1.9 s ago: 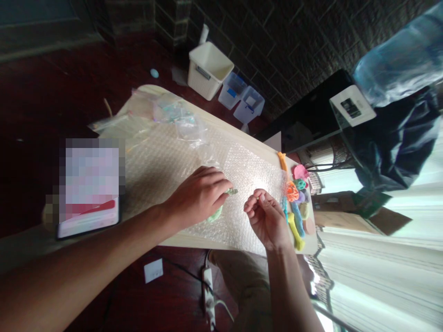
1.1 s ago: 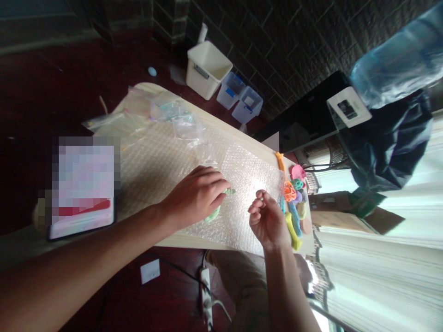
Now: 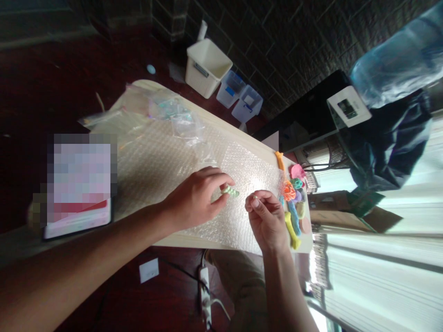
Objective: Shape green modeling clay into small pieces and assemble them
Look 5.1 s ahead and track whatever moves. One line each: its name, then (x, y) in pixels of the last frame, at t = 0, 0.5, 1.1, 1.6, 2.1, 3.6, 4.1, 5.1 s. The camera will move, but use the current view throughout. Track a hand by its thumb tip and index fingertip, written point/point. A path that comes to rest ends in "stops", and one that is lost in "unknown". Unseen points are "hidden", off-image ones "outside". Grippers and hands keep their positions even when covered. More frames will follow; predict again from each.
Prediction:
ridged light green clay piece: (231, 191) (235, 197) (236, 196) (235, 198) (235, 200) (241, 193) (239, 201) hidden
small smooth light green clay lump: hidden hidden hidden hidden hidden hidden (214, 210) (227, 188)
left hand: (226, 192)/(234, 189) (231, 199)/(236, 198) (231, 199)/(235, 198) (235, 203)/(236, 201) (236, 205)/(236, 203) (237, 196)/(235, 189) (221, 220)/(213, 206) (222, 182)/(223, 182)
right hand: (253, 200)/(256, 195) (242, 203)/(245, 197) (243, 203)/(242, 196) (244, 203)/(244, 199) (244, 204)/(245, 199) (245, 200)/(246, 195) (244, 202)/(244, 200) (229, 199)/(233, 185)

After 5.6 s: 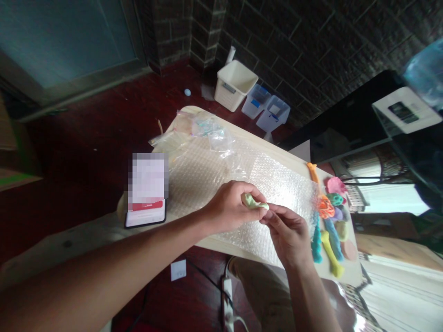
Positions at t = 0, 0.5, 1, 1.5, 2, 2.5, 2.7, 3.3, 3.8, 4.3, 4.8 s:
ridged light green clay piece: hidden (269, 211) (269, 211) (269, 211) (269, 211) (269, 211) (269, 211) (269, 211) (269, 211) (269, 211) (277, 218)
small smooth light green clay lump: (254, 202) (256, 200) (258, 214) (259, 222) (260, 219) (259, 227) (259, 225) (253, 226) hidden hidden hidden
left hand: (269, 212)/(265, 206) (274, 220)/(265, 190) (272, 223)/(271, 197) (263, 230)/(276, 201) (272, 225)/(273, 224) (268, 232)/(273, 228) (271, 231)/(273, 227) (262, 230)/(263, 236) (249, 220)/(252, 227) (270, 216)/(267, 213) (274, 216)/(278, 219)
right hand: (269, 213)/(269, 206) (273, 219)/(275, 215) (278, 220)/(278, 207) (271, 229)/(267, 225) (273, 232)/(271, 223) (271, 234)/(271, 232) (274, 235)/(272, 231) (289, 227)/(290, 224) (294, 224)/(294, 226) (297, 229)/(297, 234) (311, 224)/(303, 220)

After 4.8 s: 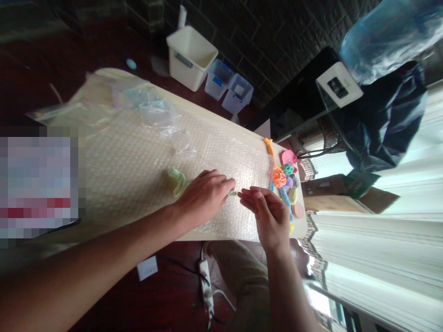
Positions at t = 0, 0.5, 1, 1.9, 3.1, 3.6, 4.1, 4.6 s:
ridged light green clay piece: (232, 194) (211, 185) (200, 183) (214, 177) (223, 185) stops
left hand: (227, 193)/(231, 195) (204, 188)/(211, 184) (192, 187)/(198, 183) (212, 183)/(214, 173) (224, 189)/(223, 186) stops
right hand: (257, 193)/(252, 191) (233, 182)/(238, 181) (219, 175)/(223, 171) (236, 185)/(235, 184) (250, 192)/(251, 190) (251, 193)/(253, 192) (247, 189)/(244, 193) (249, 187)/(244, 192)

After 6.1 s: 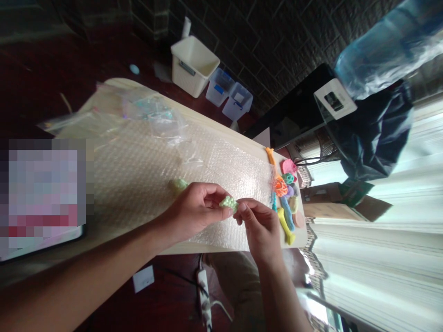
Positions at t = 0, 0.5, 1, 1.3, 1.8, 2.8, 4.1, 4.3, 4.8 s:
ridged light green clay piece: (229, 203) (227, 203) (229, 204) (228, 205) (230, 206) (230, 213) (230, 213) (231, 207) (236, 201)
left hand: (237, 213)/(233, 204) (236, 213)/(232, 207) (238, 213)/(234, 207) (238, 214)/(234, 209) (238, 216)/(235, 208) (241, 223)/(236, 211) (241, 222)/(235, 211) (240, 215)/(233, 198) (229, 201)/(225, 192)
right hand: (240, 206)/(236, 210) (239, 209)/(233, 211) (243, 208)/(238, 205) (239, 209)/(237, 211) (240, 211)/(238, 207) (242, 218)/(243, 211) (240, 217)/(238, 219) (237, 218)/(237, 207) (240, 206)/(239, 200)

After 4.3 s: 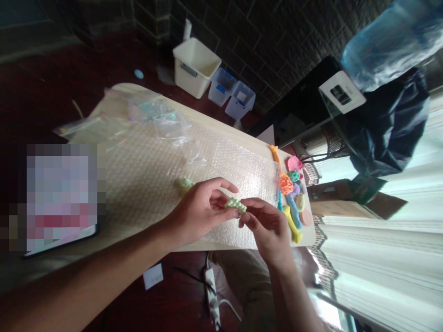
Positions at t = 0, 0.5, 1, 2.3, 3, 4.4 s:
small smooth light green clay lump: hidden (211, 199) (211, 199) (210, 202) (223, 200) (215, 195)
left hand: (245, 212)/(238, 195) (233, 199)/(230, 190) (235, 202)/(235, 200) (216, 204)/(215, 197) (227, 202)/(227, 200) (225, 198)/(229, 200)
right hand: (242, 215)/(242, 204) (245, 203)/(244, 198) (243, 208)/(242, 203) (241, 201)/(241, 202) (234, 204)/(232, 203) (230, 208)/(232, 197)

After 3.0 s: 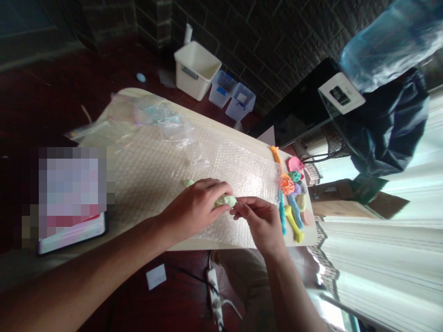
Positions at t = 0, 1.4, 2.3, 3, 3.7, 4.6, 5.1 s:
small smooth light green clay lump: (226, 200) (218, 195) (223, 207) hidden hidden hidden hidden
left hand: (230, 202)/(230, 200) (228, 198)/(232, 200) (230, 210)/(232, 210) (216, 203)/(217, 207) (230, 205)/(227, 200) (241, 206)/(245, 197) (241, 206)/(239, 196)
right hand: (237, 204)/(235, 203) (233, 208)/(234, 197) (236, 204)/(233, 210) (266, 197)/(265, 193) (262, 205)/(264, 201) (262, 205)/(264, 204) (248, 192)/(250, 184)

